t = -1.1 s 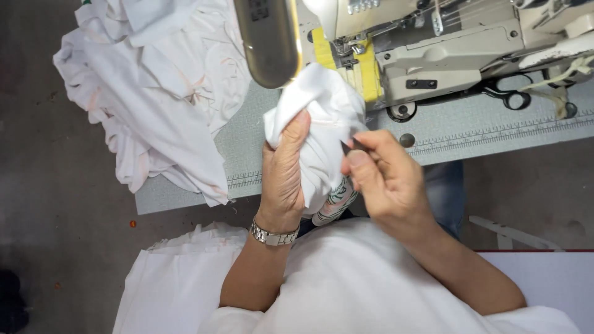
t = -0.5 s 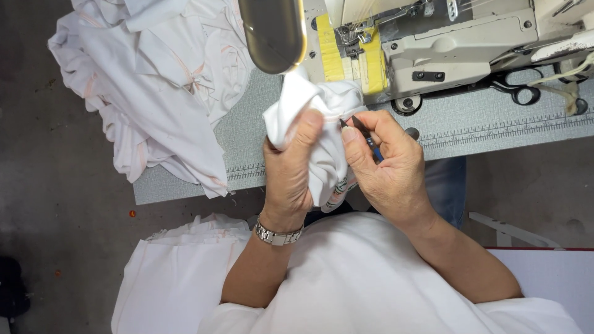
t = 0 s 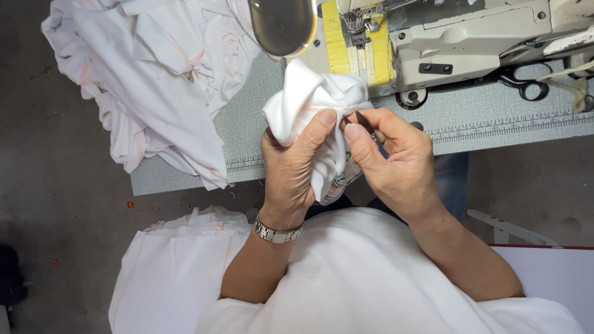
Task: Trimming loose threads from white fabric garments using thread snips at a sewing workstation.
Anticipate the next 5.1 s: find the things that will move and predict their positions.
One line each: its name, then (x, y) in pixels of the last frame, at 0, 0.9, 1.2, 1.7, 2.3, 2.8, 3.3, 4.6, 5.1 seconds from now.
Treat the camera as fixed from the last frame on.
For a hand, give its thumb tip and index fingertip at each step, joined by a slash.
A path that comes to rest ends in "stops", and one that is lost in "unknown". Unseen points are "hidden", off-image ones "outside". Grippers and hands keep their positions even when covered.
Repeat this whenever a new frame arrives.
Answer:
white garment with green print: (316, 116) (320, 119) (319, 119) (319, 120) (318, 120) (315, 119) (307, 114) (290, 116) (290, 116)
dark thread snips with blue handle: (368, 131) (371, 130) (371, 130) (367, 127) (359, 129) (364, 126) (373, 133) (347, 131) (348, 118)
left hand: (338, 113)/(319, 93) (350, 115)/(327, 94) (352, 122)/(325, 98) (353, 133)/(324, 107) (349, 133)/(317, 104) (347, 130)/(315, 103) (325, 123)/(312, 112) (302, 116)/(293, 100) (298, 112)/(287, 97)
right hand: (345, 131)/(343, 122) (353, 127)/(349, 123) (355, 129)/(351, 125) (353, 133)/(347, 142) (351, 133)/(346, 144) (355, 130)/(346, 138) (345, 119)/(349, 113) (324, 137)/(323, 129) (334, 131)/(329, 123)

